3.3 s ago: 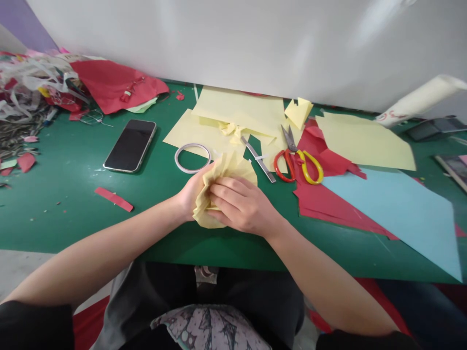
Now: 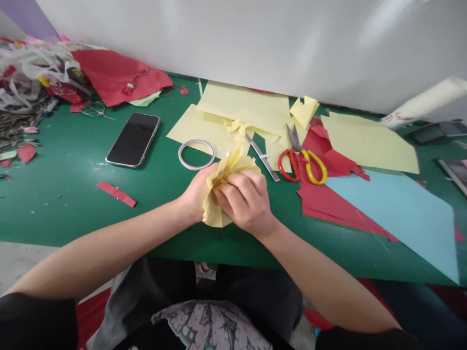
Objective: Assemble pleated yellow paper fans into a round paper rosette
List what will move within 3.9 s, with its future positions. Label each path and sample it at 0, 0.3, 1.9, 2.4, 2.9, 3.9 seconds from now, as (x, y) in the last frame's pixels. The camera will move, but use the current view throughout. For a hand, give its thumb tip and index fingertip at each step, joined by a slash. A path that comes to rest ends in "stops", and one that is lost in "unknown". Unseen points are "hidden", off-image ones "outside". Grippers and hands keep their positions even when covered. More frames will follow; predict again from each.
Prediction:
right hand: (216, 191)/(219, 188) (219, 190)/(217, 186) (209, 225)/(205, 203) (224, 206)/(225, 158) (223, 189)/(225, 184) (227, 188)/(228, 186)

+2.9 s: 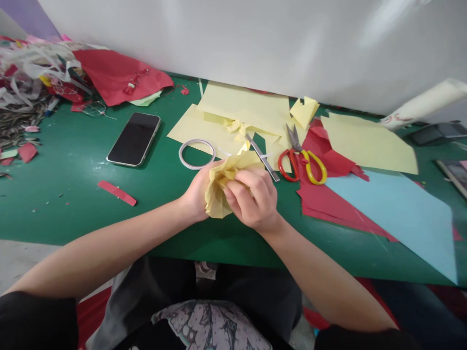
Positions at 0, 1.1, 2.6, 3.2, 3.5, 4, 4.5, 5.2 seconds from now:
pleated yellow paper rosette: (226, 182) (228, 182) (231, 181) (230, 185) (229, 186) (228, 188) (229, 185) (239, 181)
right hand: (223, 189)/(226, 183) (228, 187)/(229, 186) (225, 188)/(230, 187) (226, 186)/(239, 171) (223, 191)/(235, 178) (221, 201)/(236, 182) (220, 193)/(238, 181) (234, 184)/(248, 171)

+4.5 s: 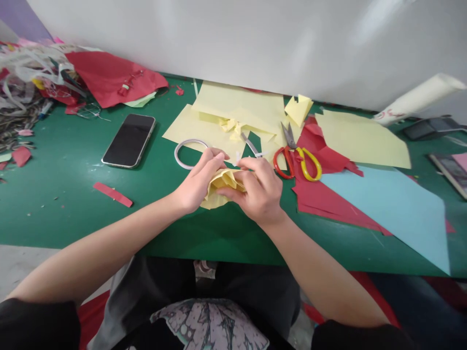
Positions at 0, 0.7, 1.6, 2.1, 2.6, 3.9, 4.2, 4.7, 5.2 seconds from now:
pleated yellow paper rosette: (224, 184) (234, 179) (232, 172) (232, 166) (235, 171) (233, 169) (233, 167) (231, 171) (232, 172)
left hand: (223, 154)/(229, 162) (241, 185)/(241, 168) (237, 175)/(229, 161) (232, 166)/(228, 150) (235, 177)/(233, 162) (227, 166)/(223, 161) (227, 168)/(227, 152) (223, 167)/(226, 154) (227, 164)/(232, 162)
right hand: (216, 191)/(233, 179) (228, 182)/(243, 169) (224, 190)/(241, 156) (238, 170)/(248, 145) (244, 167)/(250, 153) (246, 165)/(248, 166) stops

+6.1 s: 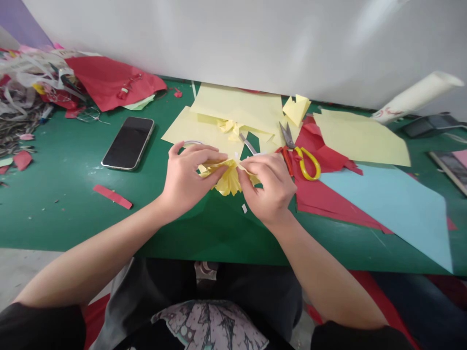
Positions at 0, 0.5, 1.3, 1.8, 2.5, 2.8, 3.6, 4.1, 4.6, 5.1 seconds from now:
pleated yellow paper rosette: (230, 173) (229, 174) (231, 172) (232, 172) (231, 173) (233, 172) (230, 160) (231, 152) (234, 155) (240, 156)
left hand: (224, 166)/(226, 161) (225, 165)/(227, 162) (223, 161)/(223, 162) (227, 162)/(229, 157) (218, 156)/(223, 155) (231, 168)/(232, 157) (214, 156)/(214, 151) (213, 158)/(203, 156) (216, 164)/(216, 147) (222, 166)/(233, 148)
right hand: (243, 167)/(241, 172) (241, 168)/(239, 172) (239, 170)/(249, 157) (247, 163)/(247, 167) (240, 167)/(245, 165) (247, 162)/(249, 166) (240, 168)/(256, 160) (243, 164)/(253, 152) (255, 166)/(244, 162) (241, 175)/(233, 172)

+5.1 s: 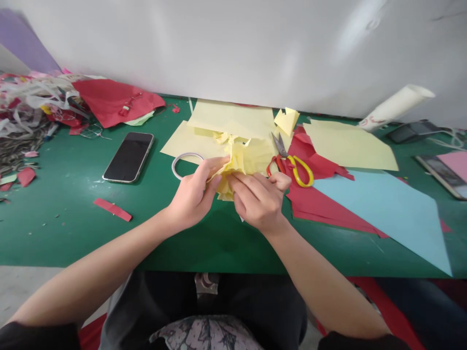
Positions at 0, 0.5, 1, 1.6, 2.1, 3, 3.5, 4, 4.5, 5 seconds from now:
pleated yellow paper rosette: (234, 167) (234, 167) (229, 165) (227, 160) (224, 178) (221, 183) (218, 183) (219, 181) stops
left hand: (218, 177)/(227, 161) (218, 175)/(229, 161) (208, 171)/(221, 154) (204, 165)/(208, 131) (219, 167)/(230, 164) (212, 170)/(229, 171) (209, 168)/(225, 174) (214, 166)/(226, 170) (231, 192)/(234, 170) (228, 185)/(228, 168)
right hand: (236, 185)/(228, 183) (230, 180)/(235, 183) (234, 177)/(238, 187) (231, 184)/(235, 188) (229, 196)/(235, 201) (217, 200)/(219, 195) (211, 203)/(216, 193) (212, 199)/(217, 190) (215, 194)/(223, 188) (235, 186)/(229, 176)

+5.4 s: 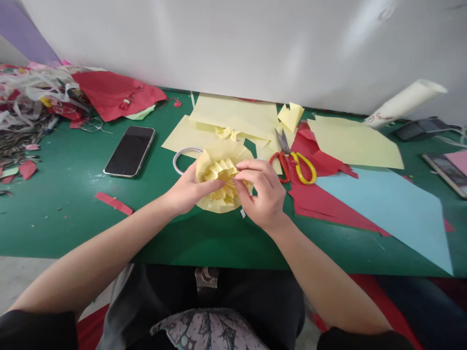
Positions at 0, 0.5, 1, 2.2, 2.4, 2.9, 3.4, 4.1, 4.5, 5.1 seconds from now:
pleated yellow paper rosette: (224, 177) (224, 177) (224, 178) (229, 177) (230, 178) (221, 170) (219, 166) (218, 167) (220, 167) (223, 169)
left hand: (229, 180)/(227, 164) (230, 183)/(230, 164) (228, 184)/(231, 160) (229, 182)/(230, 163) (233, 188)/(232, 165) (221, 171)/(218, 154) (218, 174)/(216, 152) (214, 175)/(215, 152) (214, 177)/(216, 152) (215, 178)/(220, 155)
right hand: (238, 178)/(235, 180) (236, 174)/(241, 172) (234, 175)/(230, 172) (237, 173)/(246, 177) (235, 175)/(244, 180) (237, 173)/(247, 168) (238, 168)/(242, 162) (237, 171)/(234, 167) (232, 176)/(242, 166) (247, 165)/(248, 167)

